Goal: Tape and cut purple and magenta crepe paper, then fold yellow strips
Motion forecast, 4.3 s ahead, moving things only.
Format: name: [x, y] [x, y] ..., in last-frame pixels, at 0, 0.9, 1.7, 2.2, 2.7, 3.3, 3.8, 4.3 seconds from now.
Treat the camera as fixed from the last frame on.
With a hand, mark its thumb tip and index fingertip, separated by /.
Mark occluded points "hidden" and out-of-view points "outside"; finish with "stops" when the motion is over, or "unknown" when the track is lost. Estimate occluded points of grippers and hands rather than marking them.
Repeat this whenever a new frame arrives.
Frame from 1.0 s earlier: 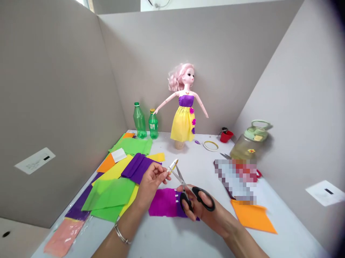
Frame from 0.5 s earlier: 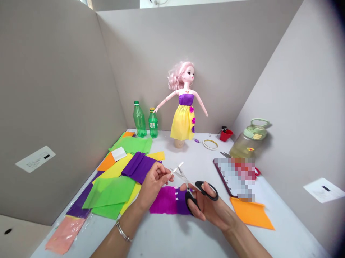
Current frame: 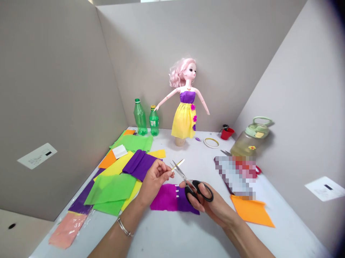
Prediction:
black-handled scissors: [190, 185] [188, 185] [183, 187] [190, 173] [195, 170] stops
thin roll of white tape: [177, 166] [169, 167] stops
small piece of white tape: hidden hidden hidden hidden hidden [183, 185] [179, 197] [176, 209]
left hand: [173, 171]/[165, 172] [171, 174]/[171, 171] [172, 170]/[172, 172] [170, 168]/[167, 170] [177, 175]/[174, 178] [181, 185]/[181, 186] [171, 173]/[170, 172] [169, 204]/[168, 202]
right hand: [199, 182]/[182, 190] [188, 188]/[181, 187] [179, 197]/[178, 183] [193, 183]/[192, 172] [200, 176]/[198, 173] [186, 186]/[185, 189] [184, 197]/[183, 202] [182, 206]/[181, 212]

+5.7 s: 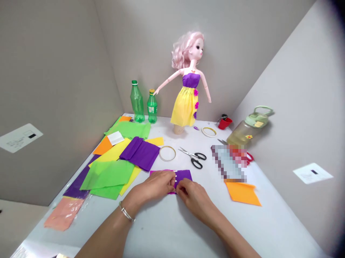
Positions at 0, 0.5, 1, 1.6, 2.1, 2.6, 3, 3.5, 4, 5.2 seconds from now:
left hand: [172, 188]/[172, 188] [172, 186]/[172, 187] [171, 186]/[172, 187] [171, 188]/[173, 185] [172, 187]/[173, 184] [169, 178]/[175, 177] [171, 186]/[170, 187] [172, 192]/[175, 190] [174, 187]/[176, 190] [172, 187]/[173, 192]

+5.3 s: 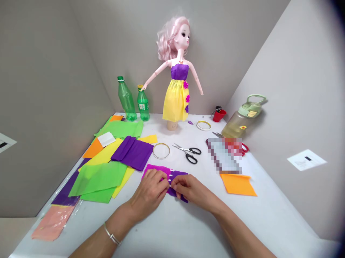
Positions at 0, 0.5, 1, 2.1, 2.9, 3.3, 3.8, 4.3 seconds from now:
small piece of white tape: hidden [171, 184] [164, 181] [165, 181] [166, 183] [159, 182] [166, 191] [166, 188]
left hand: [166, 184]/[167, 190] [160, 184]/[165, 185] [157, 186]/[161, 183] [163, 180]/[162, 179] [165, 182]/[163, 183] [157, 181]/[156, 183] [162, 189]/[164, 191] [162, 186]/[164, 189]
right hand: [177, 188]/[173, 192] [174, 184]/[174, 189] [174, 192]/[166, 187] [172, 190]/[166, 185] [176, 182]/[170, 180] [168, 189]/[169, 177] [179, 177]/[177, 170] [177, 185]/[175, 178]

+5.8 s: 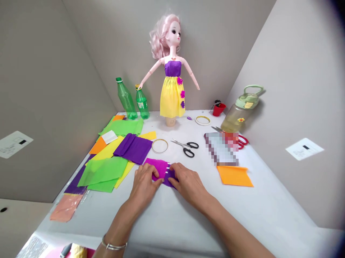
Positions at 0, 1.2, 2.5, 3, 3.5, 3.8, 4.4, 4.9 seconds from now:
left hand: [160, 178]/[157, 178] [160, 175]/[155, 175] [163, 165]/[159, 168] [156, 154]/[158, 151] [164, 158]/[166, 161] [164, 159]/[167, 162] [167, 158]/[168, 158] [159, 148]/[157, 148]
right hand: [172, 178]/[171, 173] [174, 172]/[175, 175] [173, 169]/[168, 159] [179, 157]/[176, 155] [175, 157]/[170, 154] [175, 158]/[171, 155] [175, 158]/[168, 155] [191, 153]/[186, 148]

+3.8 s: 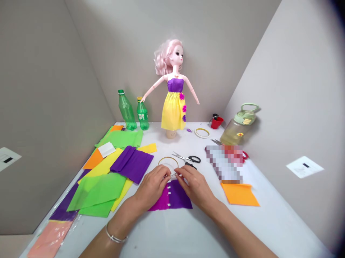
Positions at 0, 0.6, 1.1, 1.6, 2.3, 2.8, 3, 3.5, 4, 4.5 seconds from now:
thin roll of white tape: [168, 166] [167, 165] [166, 162] [163, 157] [160, 157] [161, 163] stops
left hand: [168, 176]/[170, 180] [170, 176]/[172, 176] [162, 165]/[160, 165] [158, 161]/[158, 160] [161, 166]/[162, 166] [160, 169]/[164, 170] [161, 171]/[163, 170] [167, 190]/[169, 187] [168, 190]/[168, 186] [171, 185]/[169, 187]
right hand: [178, 175]/[174, 172] [179, 175]/[172, 172] [193, 168]/[188, 163] [187, 166]/[183, 159] [193, 169]/[192, 161] [179, 178]/[174, 175] [177, 183]/[173, 184] [176, 185]/[175, 187] [173, 187]/[174, 191] [174, 185]/[172, 189]

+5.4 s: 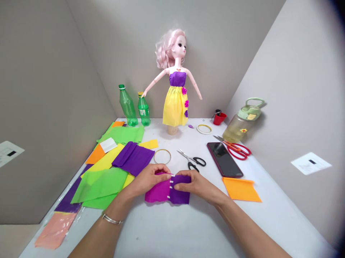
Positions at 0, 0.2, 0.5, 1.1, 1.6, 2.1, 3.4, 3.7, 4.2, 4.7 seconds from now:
joined magenta and purple crepe paper: [169, 190] [171, 189] [173, 190] [173, 189] [175, 186] [176, 188] [177, 198] [177, 192] [176, 187] [177, 182]
small piece of white tape: [168, 197] [170, 197] [173, 198] [172, 196] hidden hidden [178, 212] [178, 203] [178, 198] [176, 192]
left hand: [173, 177]/[170, 178] [173, 178]/[172, 180] [174, 178]/[172, 179] [173, 178]/[172, 179] [174, 174]/[175, 175] [173, 175]/[175, 176] [161, 161]/[166, 159] [176, 179]/[177, 170] [175, 179]/[175, 174] [175, 177]/[175, 177]
right hand: [174, 187]/[173, 185] [175, 180]/[175, 181] [177, 178]/[178, 181] [177, 177]/[178, 180] [178, 175]/[178, 178] [177, 177]/[177, 179] [179, 184]/[181, 185] [180, 177]/[182, 179] [179, 179]/[179, 173] [179, 176]/[179, 169]

